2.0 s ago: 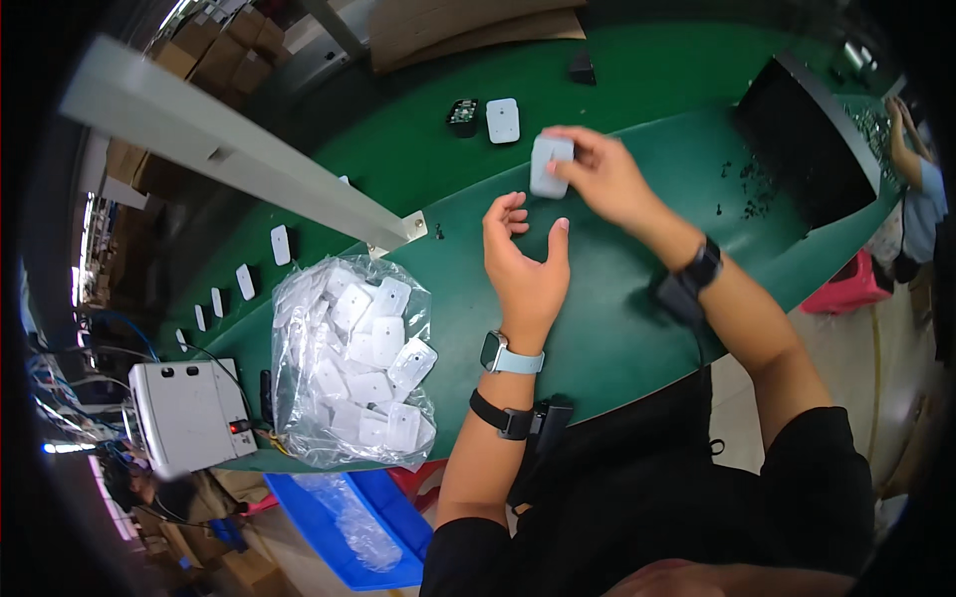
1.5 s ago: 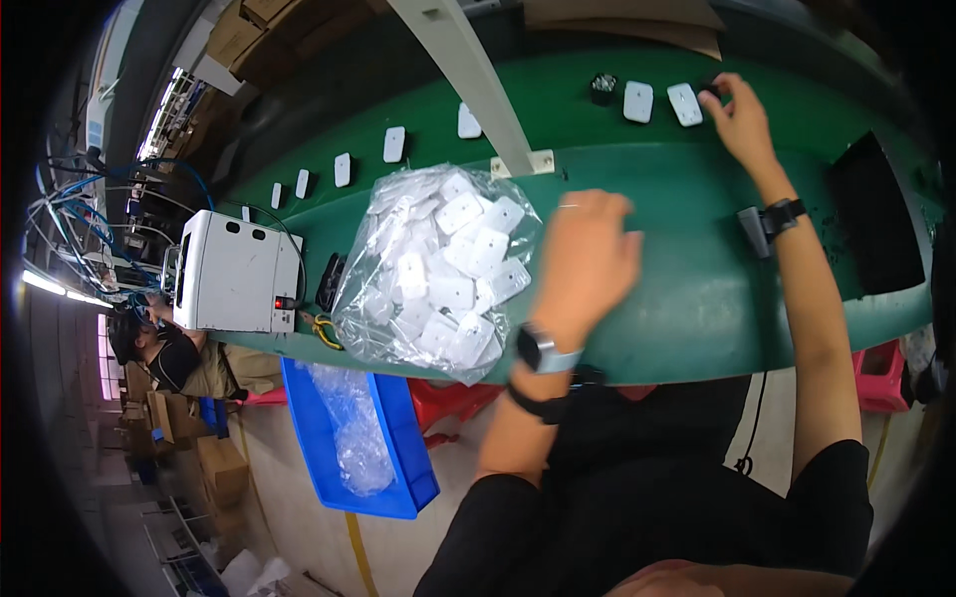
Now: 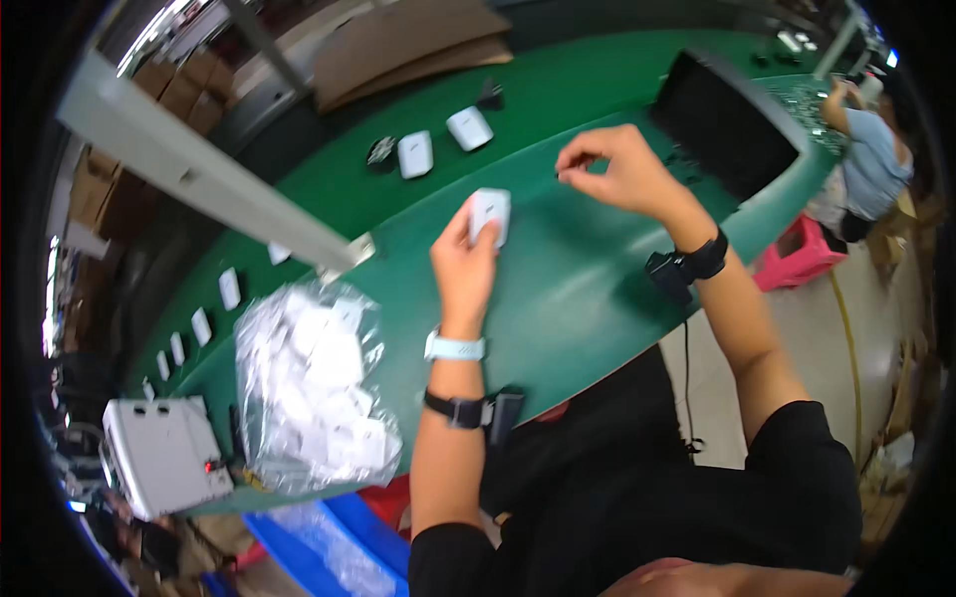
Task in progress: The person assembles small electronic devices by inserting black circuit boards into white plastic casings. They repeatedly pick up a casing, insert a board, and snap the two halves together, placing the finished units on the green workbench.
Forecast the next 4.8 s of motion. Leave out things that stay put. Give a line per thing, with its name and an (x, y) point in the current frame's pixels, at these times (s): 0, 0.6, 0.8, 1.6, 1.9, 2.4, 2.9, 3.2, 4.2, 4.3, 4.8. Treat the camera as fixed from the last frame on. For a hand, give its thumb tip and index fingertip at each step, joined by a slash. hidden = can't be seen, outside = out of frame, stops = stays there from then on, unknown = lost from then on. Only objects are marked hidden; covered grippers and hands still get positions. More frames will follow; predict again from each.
white plastic cover: (490, 216) (477, 220) (480, 222) (454, 233) (454, 236) (468, 235) (472, 220) (418, 228) (454, 217) stops
black casing with circuit board: (382, 152) (382, 152) (382, 152) (382, 152) (382, 152) (382, 152) (382, 152) (347, 176) (522, 154) (511, 165) (501, 165)
small black plastic pin: (559, 175) (487, 213) hidden hidden hidden hidden (473, 216) (414, 224) (451, 210) stops
left hand: (496, 221)/(481, 197) (490, 227)/(483, 206) (488, 233)/(483, 218) (463, 230)/(464, 221) (465, 234)/(465, 227) (476, 232)/(477, 221) (466, 218)/(468, 213) (415, 228)/(414, 227) (430, 219)/(452, 197) (429, 221)/(449, 199) (433, 221)/(441, 197)
right hand: (571, 173)/(565, 165) (501, 215)/(503, 203) (501, 222)/(507, 208) (484, 223)/(493, 201) (483, 221)/(493, 194) (489, 232)/(483, 199) (494, 197)/(487, 170) (371, 170)/(345, 165) (522, 176)/(504, 157) (514, 179)/(489, 160) (508, 164)/(490, 145)

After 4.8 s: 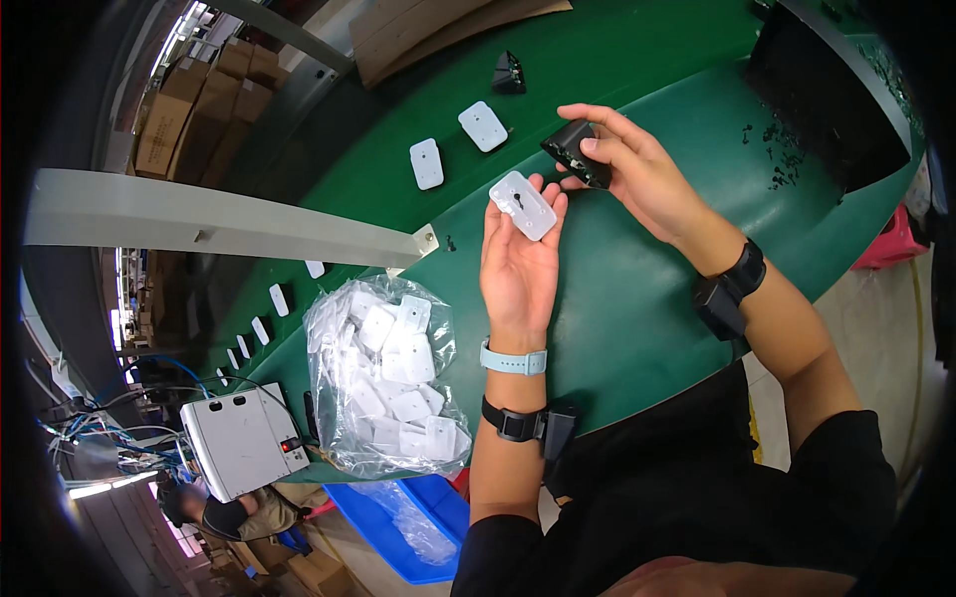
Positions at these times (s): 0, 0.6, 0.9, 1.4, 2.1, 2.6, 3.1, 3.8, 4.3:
white plastic cover: (523, 206) (540, 206) (535, 200) (530, 123) (509, 108) stops
black casing with circuit board: (577, 154) (555, 194) (549, 192) hidden hidden hidden hidden hidden hidden
white plastic cover: hidden hidden hidden hidden (421, 324) (567, 220) (564, 216) (559, 207) (557, 208)
left hand: (502, 212)/(510, 180) (540, 214)/(527, 182) (545, 216)/(525, 183) (555, 216)/(519, 194) (438, 327)/(414, 317) (547, 200)/(561, 190) (545, 195)/(560, 184) (525, 196)/(545, 175) (525, 197)/(549, 199)
right hand: (586, 143)/(562, 118) (555, 198)/(552, 168) (555, 199)/(550, 167) (543, 113)/(532, 97) (740, 172)/(736, 169) (753, 125)/(748, 123) (741, 119)/(744, 119) (564, 193)/(567, 185) (573, 203)/(575, 193)

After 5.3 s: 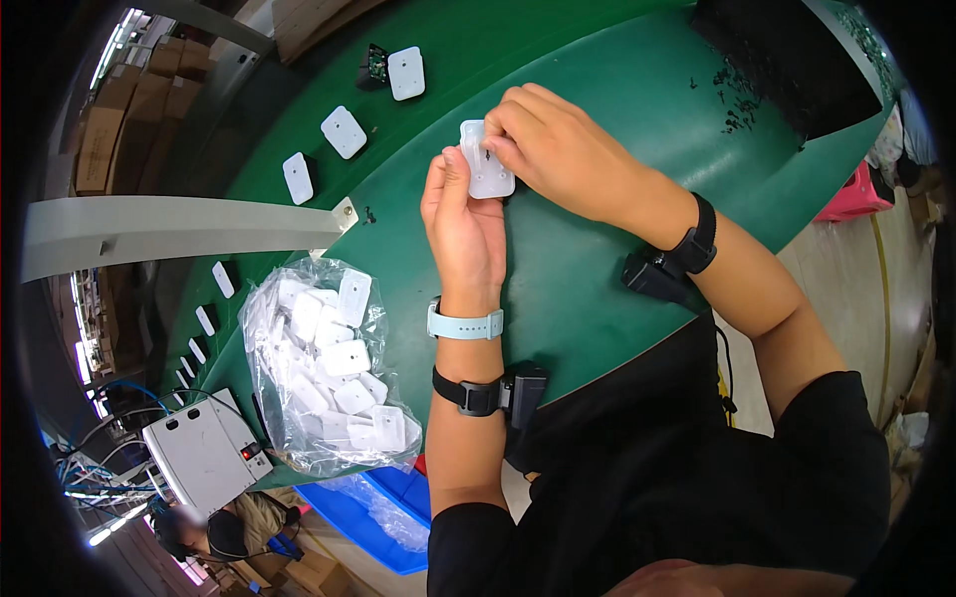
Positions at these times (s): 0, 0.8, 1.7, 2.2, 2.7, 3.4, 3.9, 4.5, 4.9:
black casing with circuit board: (373, 67) (373, 67) (316, 67) (505, 93) (489, 88) (467, 132) (470, 135) (462, 144) (489, 120)
white plastic cover: (485, 158) (489, 154) (409, 168) (427, 154) (430, 150) (459, 148) (459, 150) (434, 149) (459, 133)
small black plastic pin: (488, 152) hidden (417, 155) (425, 147) (425, 144) hidden hidden hidden hidden
left hand: (441, 148)/(475, 146) (491, 156)/(486, 138) (417, 161)/(416, 154) (421, 155)/(441, 128) (412, 159)/(431, 129) (475, 153)/(466, 123) (486, 157)/(468, 128) (452, 170)/(419, 155) (453, 158)/(441, 137)
right hand: (500, 148)/(510, 139) (499, 140)/(493, 116) (328, 79)/(323, 48) (521, 35)/(474, 70) (509, 49)/(476, 72) (464, 127)/(464, 107) (470, 136)/(466, 110) (443, 168)/(435, 126) (461, 148)/(440, 113)

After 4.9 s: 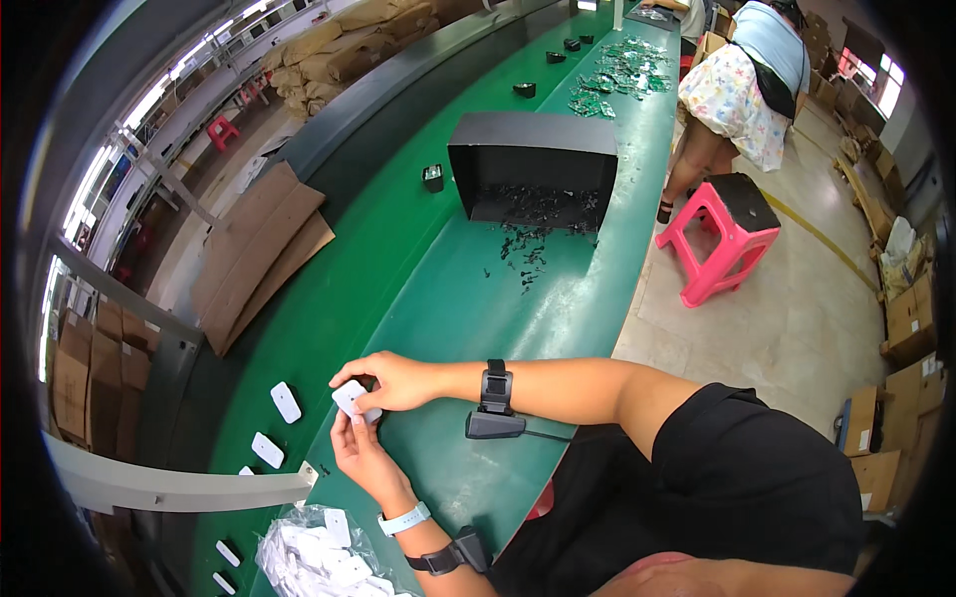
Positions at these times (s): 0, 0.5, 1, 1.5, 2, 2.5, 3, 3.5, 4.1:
white plastic cover: (353, 398) (350, 406) (353, 414) (354, 364) (323, 332) (301, 358) stops
white plastic cover: hidden hidden hidden hidden hidden hidden hidden (309, 511) (362, 418)
left hand: (357, 416)/(345, 402) (355, 420)/(341, 408) (355, 423)/(341, 414) (371, 409)/(352, 402) (365, 410)/(360, 406) (363, 409)/(358, 404) (342, 500)/(331, 493) (320, 516)/(314, 522) (358, 422)/(351, 411)
right hand: (358, 409)/(336, 388) (361, 416)/(336, 391) (363, 420)/(337, 398) (365, 360)/(352, 333) (326, 332)/(326, 308) (344, 353)/(344, 339) (387, 375)/(397, 371) (392, 365)/(396, 361) (488, 271)/(484, 267)

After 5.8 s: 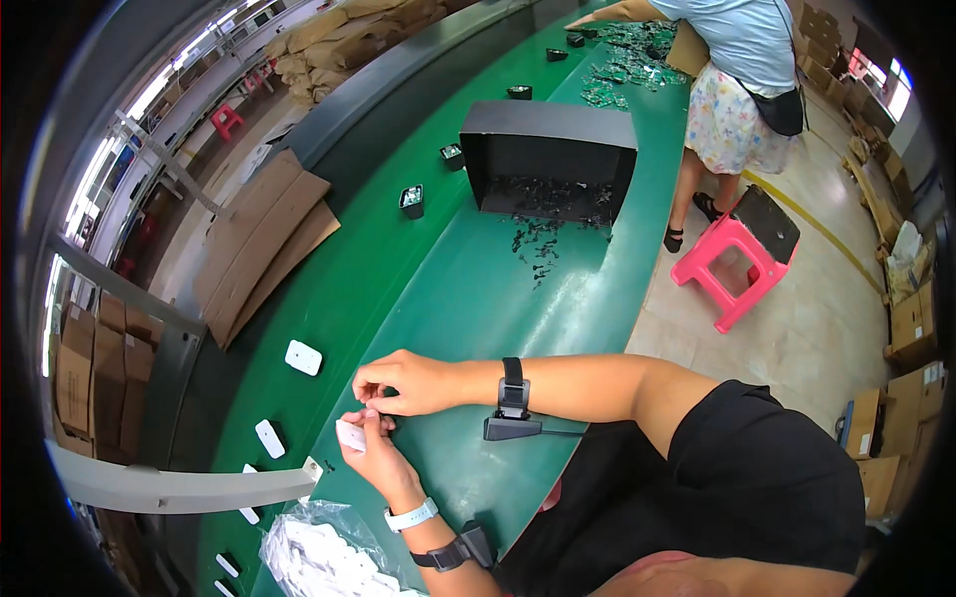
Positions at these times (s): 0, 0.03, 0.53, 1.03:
white plastic cover: (351, 434) (351, 435) (356, 423) (373, 407)
left hand: (369, 409)/(362, 415) (370, 409)/(362, 415) (377, 398)/(372, 402) (392, 404)/(346, 388)

